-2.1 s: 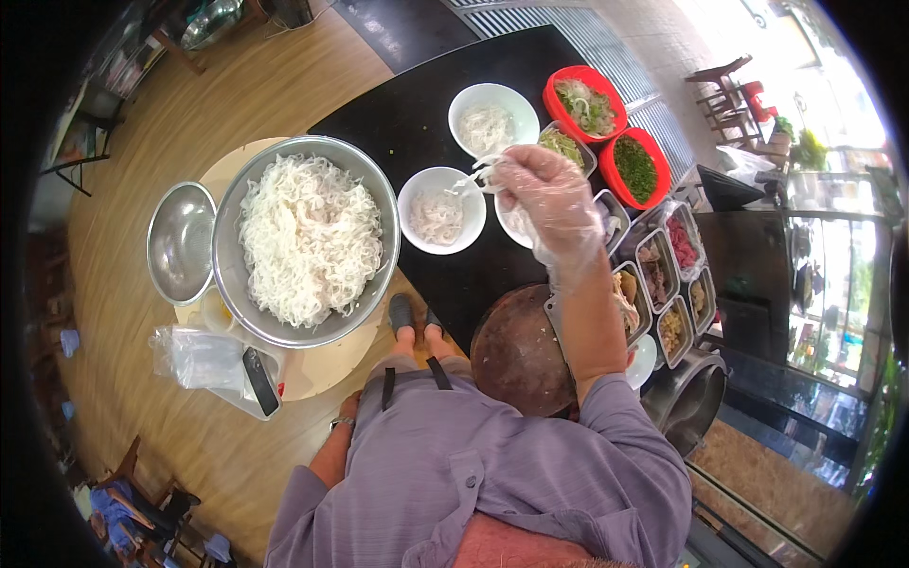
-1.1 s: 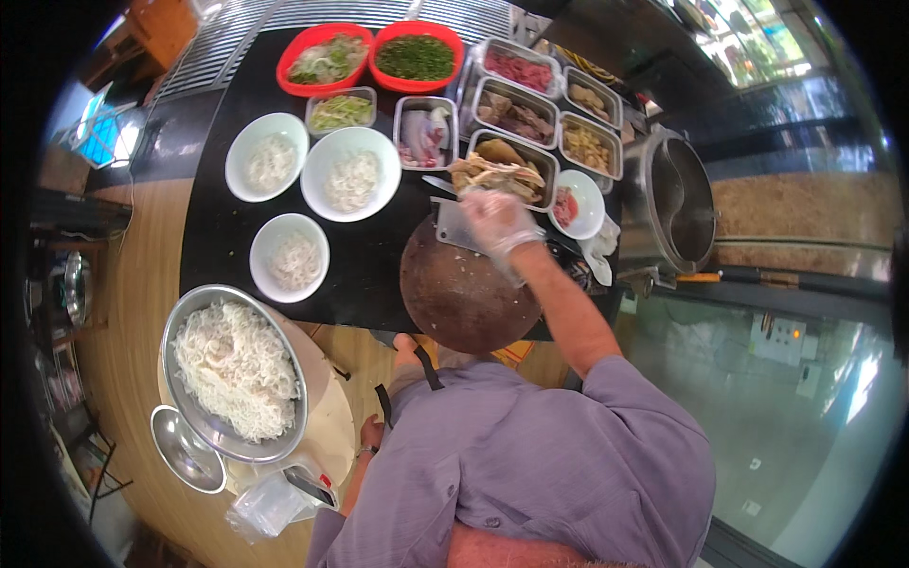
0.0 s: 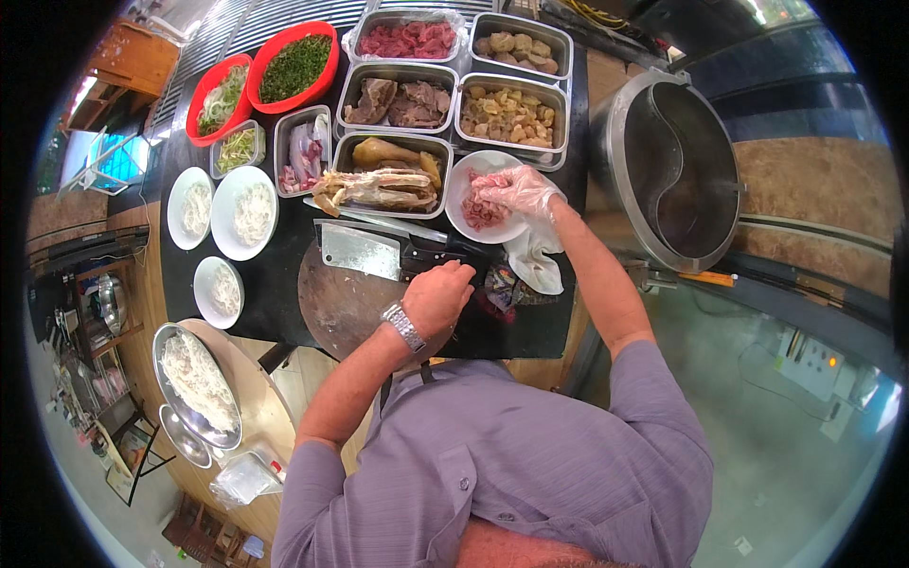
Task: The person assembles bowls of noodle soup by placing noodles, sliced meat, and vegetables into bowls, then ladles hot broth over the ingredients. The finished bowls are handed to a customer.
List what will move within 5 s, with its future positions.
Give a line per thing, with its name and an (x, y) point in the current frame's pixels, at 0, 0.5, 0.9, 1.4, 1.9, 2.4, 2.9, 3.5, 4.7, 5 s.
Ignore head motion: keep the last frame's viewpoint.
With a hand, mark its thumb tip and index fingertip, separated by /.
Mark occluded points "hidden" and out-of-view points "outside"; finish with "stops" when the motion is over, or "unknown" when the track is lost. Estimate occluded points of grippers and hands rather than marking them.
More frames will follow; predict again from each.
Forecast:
handful of pink sliced beef: (484, 207) (478, 201) (484, 198) (511, 192) (281, 249) (219, 293) (223, 297) (219, 302) (218, 293) (220, 294)
left hand: (468, 291)/(467, 278) (448, 309)/(448, 297) (450, 304)/(451, 289) (501, 233)/(480, 183) (319, 247)/(297, 209) (224, 295)/(228, 292) (237, 296)/(236, 296) (238, 302)/(235, 300) (235, 294)/(230, 288) (234, 296)/(238, 294)
right hand: (480, 198)/(480, 195) (490, 214)/(491, 194) (494, 196)/(493, 192) (525, 183)/(520, 176) (307, 216)/(302, 212) (221, 286)/(225, 283) (229, 276)/(232, 274) (218, 286)/(221, 282) (225, 276)/(224, 272) (225, 272)/(225, 266)

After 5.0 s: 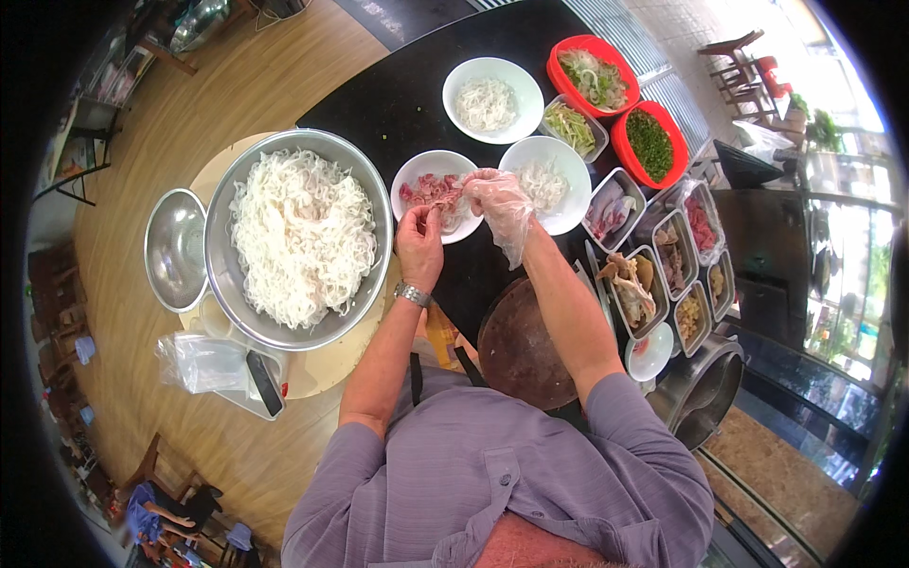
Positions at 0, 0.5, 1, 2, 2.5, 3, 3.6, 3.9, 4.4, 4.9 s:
handful of pink sliced beef: (432, 196) (434, 196) (448, 207) stops
small portion of pink sliced beef: hidden hidden hidden (620, 336) (627, 337) (554, 218) (509, 194) (505, 199) (506, 184) (507, 186)
left hand: (435, 211)/(433, 210) (426, 208)/(422, 213) (438, 224)/(443, 214) (536, 332)/(550, 314) (569, 333)/(580, 311) (564, 223)/(577, 208) (511, 170)/(516, 169) (511, 164)/(515, 161) (509, 189)/(504, 184) (520, 165)/(520, 161)
right hand: (465, 190)/(463, 182) (478, 187)/(475, 185) (512, 196)/(509, 194) (613, 332)/(618, 325) (621, 330)/(620, 343) (583, 206)/(566, 203) (524, 201)/(525, 207) (523, 203)/(522, 205) (523, 198)/(525, 205) (519, 202)/(515, 201)

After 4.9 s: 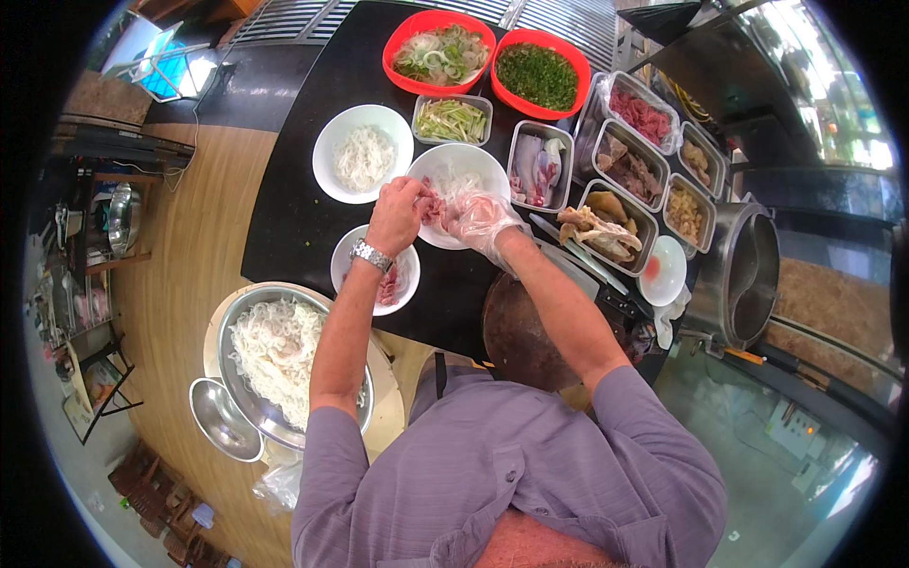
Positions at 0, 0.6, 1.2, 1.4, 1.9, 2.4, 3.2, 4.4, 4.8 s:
left hand: (423, 193)/(421, 188) (428, 190)/(424, 193) (410, 191)/(411, 186) (411, 199)/(415, 197) (418, 200)/(425, 190) (409, 203)/(401, 179) (514, 351)/(512, 327) (509, 343)/(508, 328) (507, 342)/(505, 328)
right hand: (448, 221)/(445, 220) (435, 196)/(432, 193) (444, 192)/(443, 200) (446, 188)/(442, 195) (442, 178)/(444, 180) (436, 211)/(440, 208) (621, 115)/(613, 92) (636, 117)/(630, 112) (639, 120)/(637, 116)

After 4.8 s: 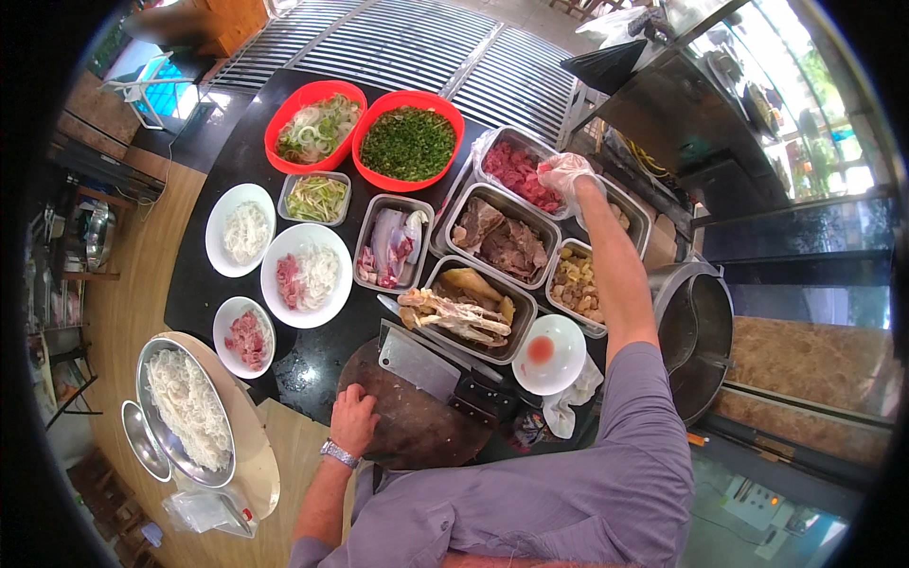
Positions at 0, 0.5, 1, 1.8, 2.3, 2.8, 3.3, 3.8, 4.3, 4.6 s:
wire strainer with orange handle: (696, 439) (696, 439) (696, 439) (696, 439) (696, 439) (696, 439) (696, 439) (693, 462) (730, 519) (762, 438)
handful of red beef slices: hidden hidden hidden (549, 181) (562, 182) (490, 369) (474, 439) (596, 417) (668, 480) (743, 407)
left hand: (376, 419)/(372, 405) (379, 416)/(374, 405) (380, 416)/(373, 406) (385, 414)/(381, 399) (466, 271)/(469, 250) (489, 321)/(503, 328) (487, 413)/(488, 422) (603, 386)/(608, 405) (656, 453)/(655, 434) (583, 433)/(595, 415)
right hand: (540, 179)/(541, 174) (529, 183)/(529, 181) (529, 180)/(524, 172) (541, 180)/(539, 178) (560, 173)/(559, 168) (507, 407)/(510, 378) (659, 437)/(667, 448) (694, 443)/(691, 445) (723, 498)/(733, 504) (774, 427)/(773, 427)

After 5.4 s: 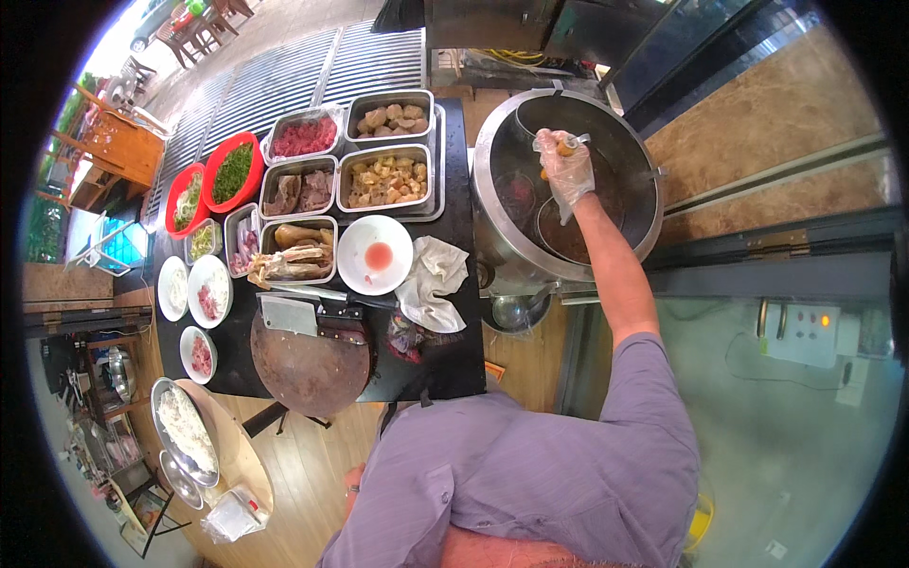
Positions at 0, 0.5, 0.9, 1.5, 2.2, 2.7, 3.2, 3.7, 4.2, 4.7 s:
wire strainer with orange handle: (547, 165) (549, 169) (554, 168) (653, 83) (623, 145) (585, 176) (126, 351) (169, 332) (164, 317) (105, 337)
handful of red beef slices: (518, 189) (520, 188) (520, 187) (552, 108) (536, 145) (523, 184) (179, 266) (177, 288) (176, 300) (176, 300)
left hand: (367, 464)/(356, 463) (356, 427)/(347, 424) (367, 449)/(360, 445) (361, 429)/(353, 426) (370, 440)/(362, 435) (374, 420)/(360, 409) (187, 281)/(210, 283) (190, 316)/(193, 314) (182, 305)/(186, 301) (165, 312)/(178, 292)
right hand: (539, 133)/(541, 147) (547, 136)/(543, 145) (564, 129)/(560, 131) outside (694, 89)/(685, 84) (647, 96)/(644, 101) (160, 296)/(156, 295) (227, 375)/(220, 375) (228, 350)/(222, 353) (175, 350)/(170, 338)

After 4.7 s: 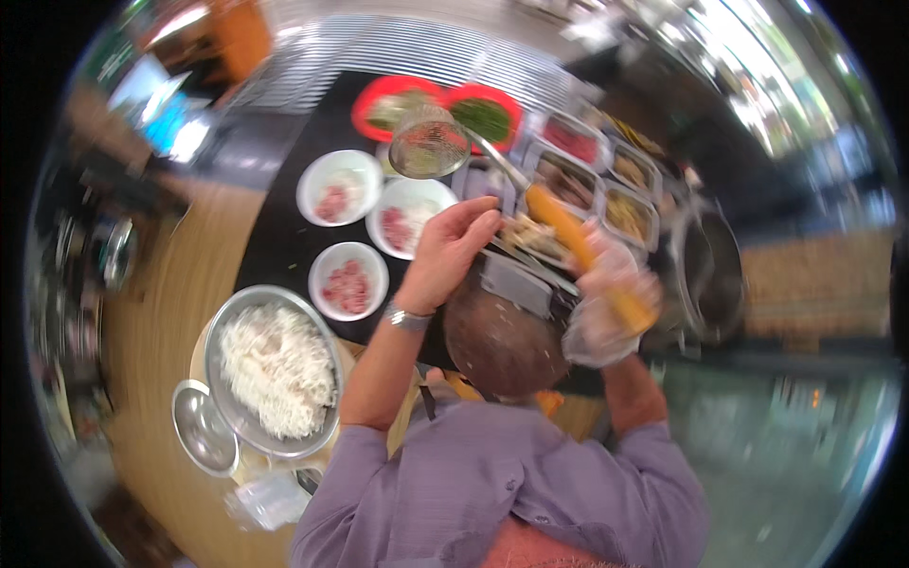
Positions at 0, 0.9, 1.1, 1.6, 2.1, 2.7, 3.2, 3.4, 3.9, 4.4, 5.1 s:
wire strainer with orange handle: (520, 185) (728, 357) (720, 350) stops
left hand: (492, 215)/(497, 204) (413, 446)/(406, 441) (437, 432)/(423, 420) (464, 419)/(451, 401) (309, 231)/(310, 224) (326, 192)/(323, 192) (328, 197)/(326, 196) (329, 196)/(327, 190) (327, 187)/(329, 186) (318, 193)/(323, 187) (332, 195)/(333, 195)
right hand: (582, 275)/(587, 259) (730, 333)/(722, 339) (721, 330)/(713, 336) (661, 341)/(659, 344) (410, 201)/(407, 196) (342, 195)/(344, 198) (344, 200)/(351, 206) (337, 193)/(344, 201) (332, 196)/(329, 189) (336, 194)/(341, 186) (351, 194)/(349, 197)

